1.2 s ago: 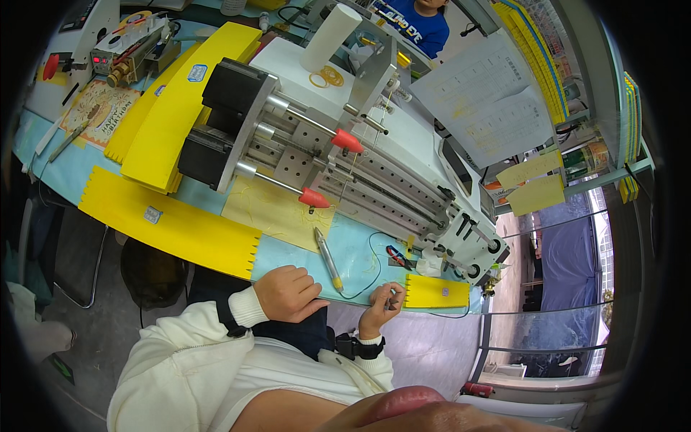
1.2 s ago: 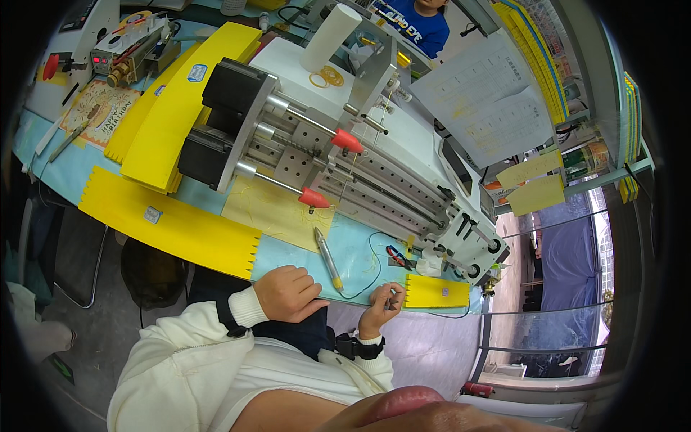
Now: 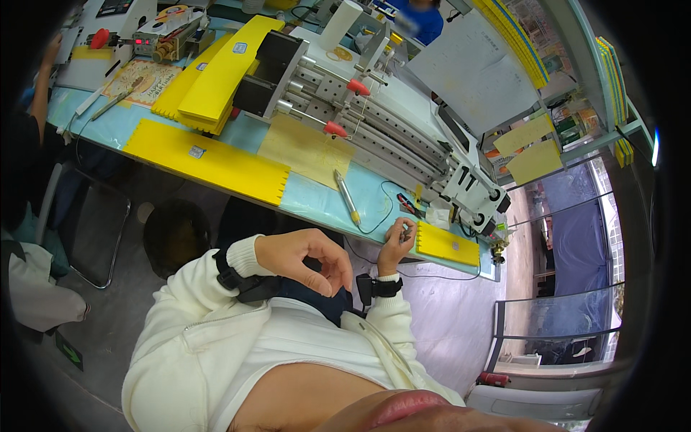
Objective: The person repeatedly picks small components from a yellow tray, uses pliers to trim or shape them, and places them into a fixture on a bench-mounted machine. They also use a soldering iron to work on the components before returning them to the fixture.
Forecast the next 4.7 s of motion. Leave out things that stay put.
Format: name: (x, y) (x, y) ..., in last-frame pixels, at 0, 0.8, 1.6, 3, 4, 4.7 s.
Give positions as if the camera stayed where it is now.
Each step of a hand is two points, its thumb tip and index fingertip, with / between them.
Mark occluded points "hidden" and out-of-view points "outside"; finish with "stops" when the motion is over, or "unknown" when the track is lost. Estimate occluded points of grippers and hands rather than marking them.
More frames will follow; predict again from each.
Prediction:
metal tweezers: (404, 232) (404, 234) (391, 240) (390, 241) (390, 241) hidden
left hand: (329, 296)/(344, 288) (338, 274)/(331, 271) (201, 282)/(247, 320) (311, 320)/(321, 324) (339, 295)/(351, 290) (380, 224)/(375, 219)
right hand: (400, 219)/(399, 221) (398, 220)/(397, 222) (388, 223)/(390, 224) (388, 224)/(389, 225) (386, 224)/(389, 224) (392, 219)/(380, 221)

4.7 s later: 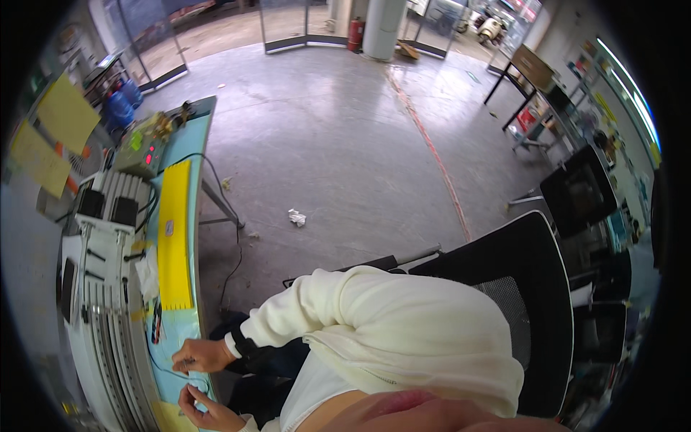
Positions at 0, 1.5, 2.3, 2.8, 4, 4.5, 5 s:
metal tweezers: hidden (177, 347) (169, 383) (170, 395) (90, 409) (85, 391) (125, 393)
left hand: (190, 380)/(189, 380) outside outside (197, 429)/(198, 423) outside (131, 428)/(132, 430) outside
right hand: (178, 372)/(188, 372) (170, 363)/(177, 363) (174, 399)/(174, 396) (176, 411)/(177, 407) (107, 427)/(103, 416) (103, 412)/(91, 400) (134, 411)/(128, 408)

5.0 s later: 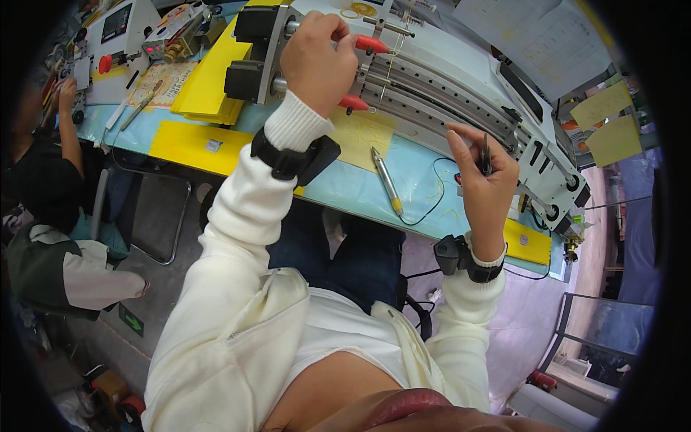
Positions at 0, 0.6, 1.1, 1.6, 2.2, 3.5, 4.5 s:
metal tweezers: (485, 157) (413, 201) (401, 197) (577, 376) (566, 420) (462, 226) (430, 95)
left hand: (357, 36)/(343, 36) (367, 152)/(359, 120) (355, 149)/(341, 171) (375, 165)/(363, 177) (363, 162)/(349, 182) (336, 140)/(334, 168) (387, 121)/(393, 111)
right hand: (451, 137)/(453, 126) (397, 192)/(396, 184) (388, 196)/(389, 191) (574, 387)/(532, 406) (553, 430)/outside (435, 210)/(411, 202) (407, 94)/(421, 96)

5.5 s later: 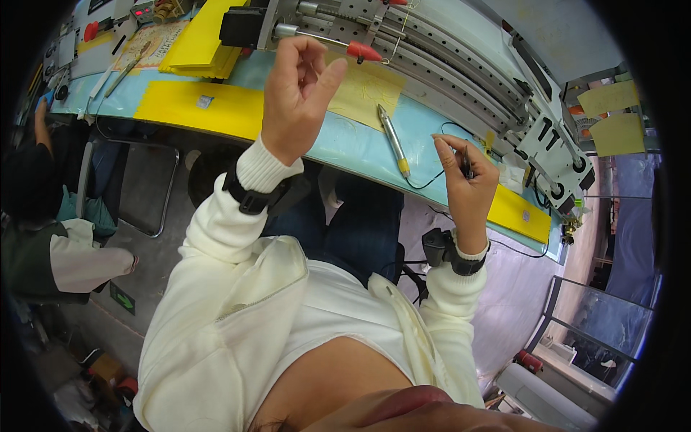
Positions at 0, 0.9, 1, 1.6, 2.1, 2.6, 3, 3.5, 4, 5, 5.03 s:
metal tweezers: (466, 163) (489, 221) (489, 223) (491, 234) (422, 231) (508, 237) (403, 217) (423, 187) (413, 191) (435, 169) (435, 169)
left hand: (340, 64)/(327, 66) (343, 182)/(334, 178) (344, 181)/(335, 176) (349, 180)/(341, 177) (347, 192)/(340, 188) (377, 195)/(371, 189) (380, 210)/(380, 199) (402, 272)/(413, 243) (398, 274)/(409, 244) (371, 193)/(371, 191) (369, 190)/(368, 187)
right hand: (439, 144)/(438, 138) (468, 207)/(465, 202) (472, 210)/(470, 204) (471, 230)/(470, 220) (404, 238)/(399, 225) (490, 227)/(491, 216) (383, 209)/(381, 197) (396, 167)/(395, 155) (387, 168)/(386, 158) (406, 165)/(405, 155) (408, 164)/(407, 153)

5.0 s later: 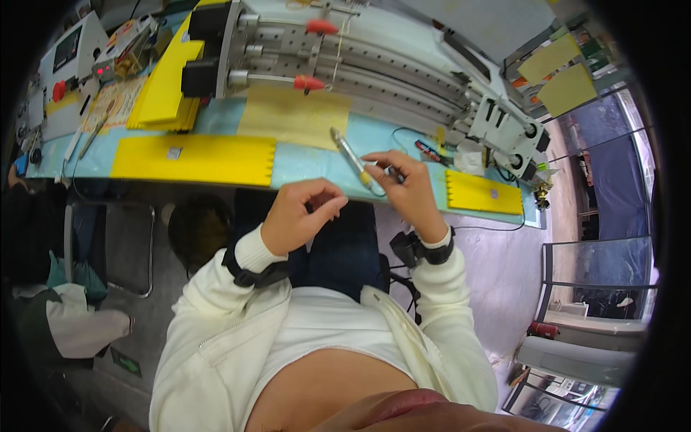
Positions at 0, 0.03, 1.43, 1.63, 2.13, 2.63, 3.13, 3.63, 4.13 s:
metal tweezers: (393, 173) (393, 173) (378, 142) (391, 160) (352, 176) (381, 180) (404, 186) (493, 212) (578, 313)
left hand: (340, 208)/(339, 207) (337, 205)/(337, 204) (326, 186)/(325, 175) (332, 179)/(327, 156) (337, 160)/(340, 152) (309, 140)/(310, 139) (279, 131)/(281, 132) (240, 135)/(241, 136) (225, 141)/(225, 142)
right hand: (366, 176)/(363, 167) (368, 174)/(365, 165) (378, 148)/(373, 136) (374, 161)/(371, 152) (348, 177)/(352, 162) (367, 172)/(369, 159) (393, 175)/(394, 164) (498, 201)/(460, 215) (575, 329)/(544, 357)

